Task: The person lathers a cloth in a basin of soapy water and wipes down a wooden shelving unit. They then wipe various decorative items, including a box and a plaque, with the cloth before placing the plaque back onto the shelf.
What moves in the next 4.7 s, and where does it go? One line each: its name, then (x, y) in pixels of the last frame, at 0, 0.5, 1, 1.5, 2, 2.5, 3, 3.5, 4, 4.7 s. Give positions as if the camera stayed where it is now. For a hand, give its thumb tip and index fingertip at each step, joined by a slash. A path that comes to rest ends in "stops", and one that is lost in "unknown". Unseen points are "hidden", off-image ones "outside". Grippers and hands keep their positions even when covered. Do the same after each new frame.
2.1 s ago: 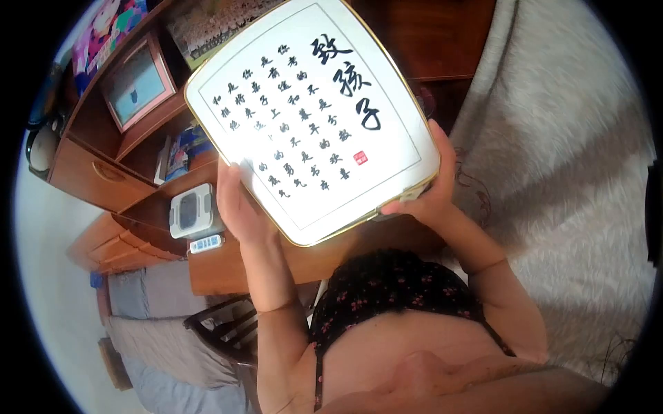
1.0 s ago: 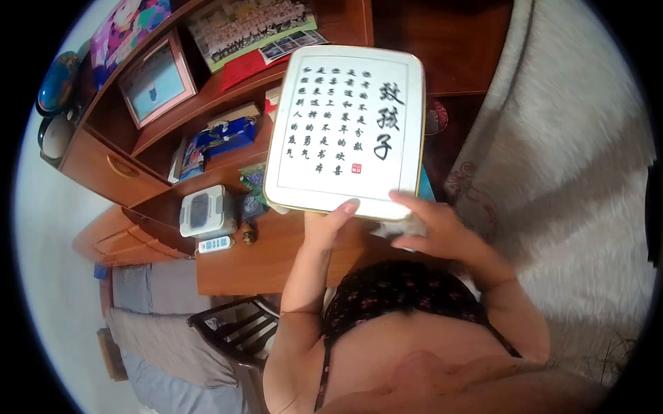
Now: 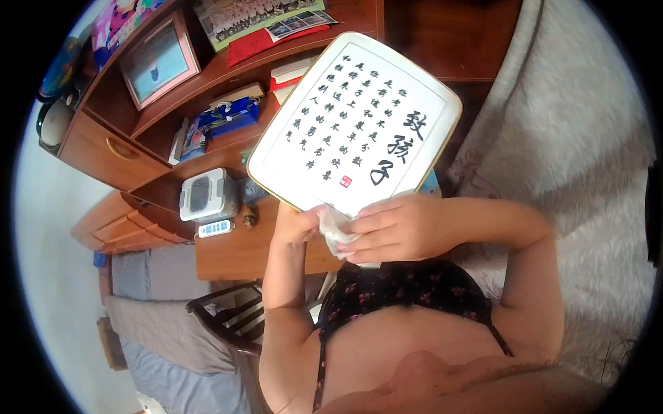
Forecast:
gold-rimmed calligraphy plaque: (354, 132) (355, 139) (383, 173) (376, 179) (362, 155) (358, 150) (373, 144) (379, 152) stops
white cleaning cloth: (337, 230) (470, 101) (485, 140) (445, 136) (402, 134) (376, 119) (351, 139) (347, 152) (345, 182) (346, 202)
left hand: (329, 209)/(320, 168) (324, 210)/(316, 165) (333, 250)/(326, 202) (336, 275)/(328, 222) (358, 248)/(346, 207) (364, 245)/(360, 212) (379, 237)/(375, 210) (381, 238)/(382, 219) (382, 239)/(382, 219) (381, 237)/(372, 204)
right hand: (382, 250)/(365, 251) (490, 124)/(483, 119) (482, 204)/(470, 119) (456, 225)/(464, 150) (407, 177)/(403, 121) (391, 154)/(378, 99) (347, 175)/(319, 135) (365, 169)/(346, 142) (354, 184)/(337, 159) (344, 223)/(321, 205)

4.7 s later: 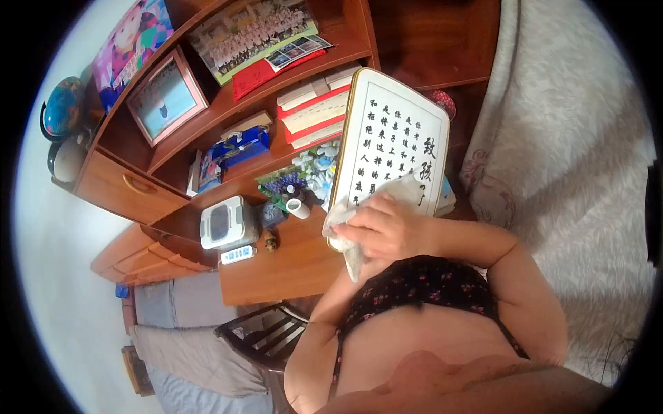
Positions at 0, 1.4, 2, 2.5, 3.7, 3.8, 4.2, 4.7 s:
gold-rimmed calligraphy plaque: (390, 164) (408, 152) (364, 129) (389, 140) (346, 120) (352, 125) (320, 121) (328, 145)
white cleaning cloth: (363, 217) (459, 107) (393, 174) (369, 117) (413, 91) (413, 52) (406, 173) (421, 156)
left hand: (400, 246)/(387, 217) (335, 234)/(369, 195) (356, 214)/(348, 192) (371, 210)/(366, 196) (331, 205)/(320, 180) (334, 205)/(325, 181) (311, 199)/(304, 178) (311, 212)/(305, 194)
right hand: (363, 238)/(340, 223) (418, 99)/(429, 76) (395, 201)/(368, 195) (362, 173)/(326, 152) (421, 142)/(403, 102) (421, 96)/(408, 47) (420, 193)/(404, 177) (424, 114)/(392, 122)

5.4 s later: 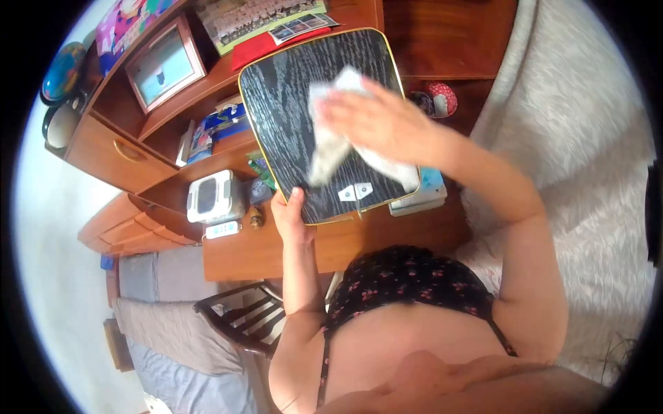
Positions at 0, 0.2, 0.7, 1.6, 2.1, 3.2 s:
gold-rimmed calligraphy plaque: (326, 124) (302, 113) (321, 99) (508, 51) (483, 29) (429, 4)
white cleaning cloth: (350, 129) (376, 154) (344, 180) (528, 133) (518, 98) (475, 54)
left hand: (296, 188)/(298, 173) (273, 183)/(282, 166) (297, 175)/(309, 170) (455, 120)/(461, 89) (459, 116)/(455, 83) (413, 54)/(386, 21)
right hand: (356, 133)/(327, 117) (391, 176)/(379, 162) (340, 205)/(327, 185) (536, 73)/(517, 68) (538, 58)/(533, 48) (480, 25)/(484, 16)

